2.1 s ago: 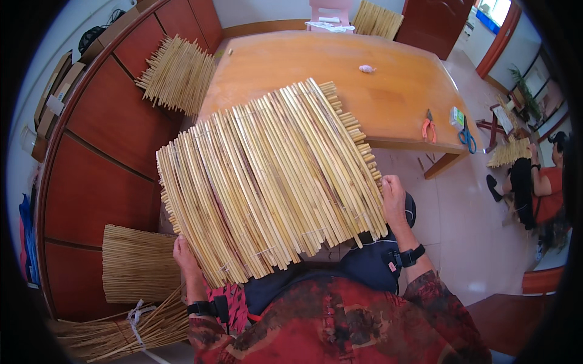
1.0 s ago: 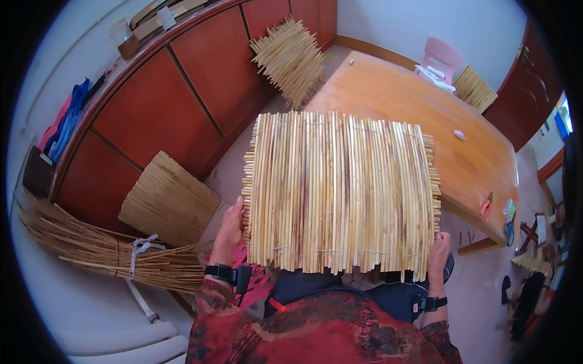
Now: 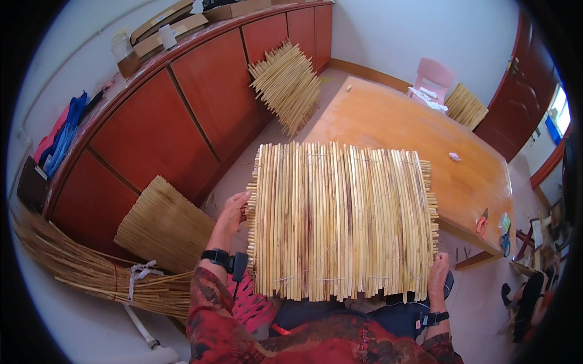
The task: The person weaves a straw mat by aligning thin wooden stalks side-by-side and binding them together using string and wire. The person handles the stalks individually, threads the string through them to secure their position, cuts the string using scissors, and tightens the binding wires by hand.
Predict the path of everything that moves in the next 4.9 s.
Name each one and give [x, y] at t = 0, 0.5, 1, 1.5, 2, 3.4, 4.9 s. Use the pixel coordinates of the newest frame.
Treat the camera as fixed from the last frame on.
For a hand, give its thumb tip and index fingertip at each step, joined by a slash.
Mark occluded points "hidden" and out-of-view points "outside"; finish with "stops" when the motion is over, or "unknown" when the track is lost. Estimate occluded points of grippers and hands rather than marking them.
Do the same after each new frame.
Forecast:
large two-layer straw mat: [342, 218] [344, 218] [362, 191] [446, 87] [383, 144] [352, 194] [352, 190]
needle with white string: hidden hidden hidden [495, 255] hidden [383, 309] hidden
left hand: [247, 193]/[252, 195] [260, 189]/[259, 191] [231, 163]/[240, 163] [268, 104]/[271, 111] [294, 101]/[311, 98] [329, 287]/[339, 270] [339, 286]/[358, 278]
right hand: [438, 257]/[436, 258] [436, 257]/[436, 258] [449, 254]/[448, 253] [551, 197]/[552, 193] [498, 245]/[507, 243] [386, 298]/[379, 299] [377, 273]/[359, 272]

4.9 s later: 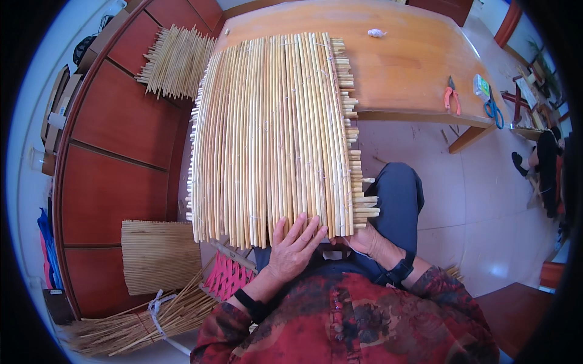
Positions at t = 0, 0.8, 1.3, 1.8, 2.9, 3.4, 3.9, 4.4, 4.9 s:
large two-layer straw mat: [271, 135] [278, 144] [279, 147] [275, 141] [265, 136] stops
left hand: [310, 241]/[323, 226] [318, 237]/[324, 225] [323, 241]/[331, 227] [324, 236]/[333, 218] [329, 232]/[338, 214] [327, 235]/[338, 215] [283, 244]/[274, 224] [278, 238]/[279, 227] [275, 237]/[278, 224]
right hand: [348, 208]/[329, 213] [350, 209]/[333, 210] [350, 208]/[334, 208] [350, 200]/[335, 200] [357, 192]/[342, 189] [355, 196]/[342, 189] [352, 199]/[338, 195] [349, 201]/[336, 198] [348, 196]/[335, 199]

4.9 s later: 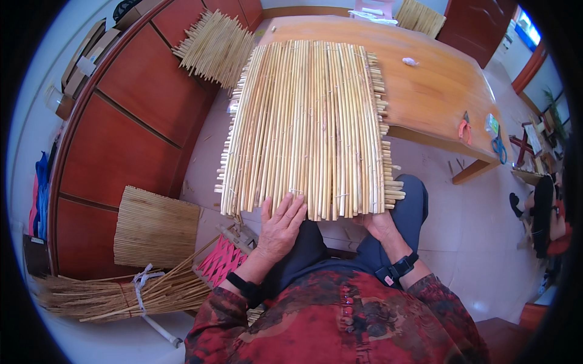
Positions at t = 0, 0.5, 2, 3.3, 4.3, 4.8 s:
large two-layer straw mat: [306, 123] [304, 120] [307, 120] [308, 121] [315, 121] [320, 110]
left hand: [294, 221]/[302, 206] [294, 220]/[301, 206] [309, 222]/[314, 205] [330, 153]/[322, 127] [240, 157]/[244, 162] [238, 140]/[240, 146]
right hand: [369, 193]/[355, 195] [368, 192]/[354, 194] [357, 201]/[351, 201] stops

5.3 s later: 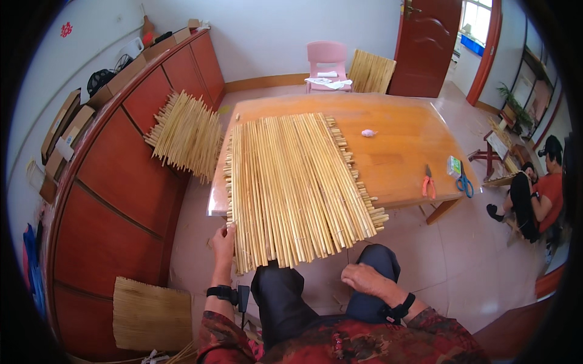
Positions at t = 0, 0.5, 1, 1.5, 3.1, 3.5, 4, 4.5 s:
left hand: [235, 227]/[231, 229] [287, 294]/[290, 286] [293, 289]/[291, 286] [314, 286]/[319, 276] unknown
right hand: [346, 283]/[347, 281] [367, 273]/[367, 271] [366, 271]/[367, 269] [371, 269]/[371, 267] [367, 267]/[368, 266] [369, 268]/[371, 266] [369, 267]/[370, 265] [375, 267]/[376, 266]

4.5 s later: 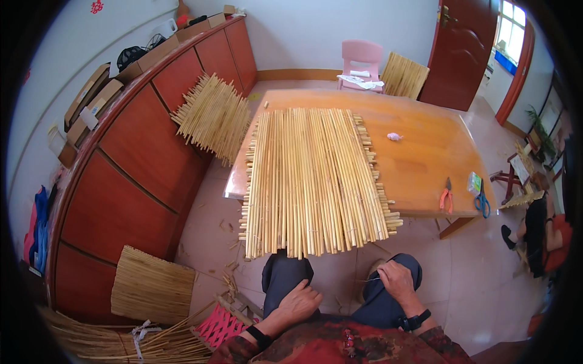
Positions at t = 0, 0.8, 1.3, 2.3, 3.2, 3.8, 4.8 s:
left hand: [315, 302]/[315, 301] [316, 302]/[315, 300] [330, 280]/[340, 268] [347, 245]/[355, 228] [355, 240]/[360, 222] [340, 288]/[352, 279] [307, 286]/[308, 283]

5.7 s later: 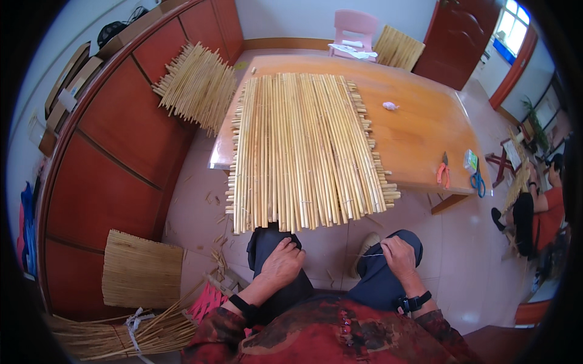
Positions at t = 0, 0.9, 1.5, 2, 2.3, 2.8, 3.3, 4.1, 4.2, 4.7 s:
large two-layer straw mat: [303, 147] [303, 147] [301, 146] [303, 150] [295, 162] [295, 173] [299, 169] [296, 108] [310, 77] [369, 163]
needle with white string: [373, 255] [376, 253] [377, 248] [377, 241] hidden hidden hidden [404, 192] [409, 193] [423, 261]
left hand: [299, 261]/[300, 256] [344, 232]/[357, 207] [337, 218]/[355, 200] [338, 221]/[354, 202] [325, 245]/[344, 227] [329, 266]/[344, 245] [330, 257]/[339, 244] [327, 206]/[313, 162] [288, 221]/[235, 166] [329, 259]/[313, 219]
right hand: [384, 246]/[386, 245] [384, 246]/[386, 245] [383, 247]/[385, 246] [381, 236]/[379, 235] [357, 245]/[350, 246] [347, 246]/[341, 233] [348, 253]/[341, 233] [408, 210]/[411, 203] [415, 214]/[420, 208] [422, 264]/[435, 260]

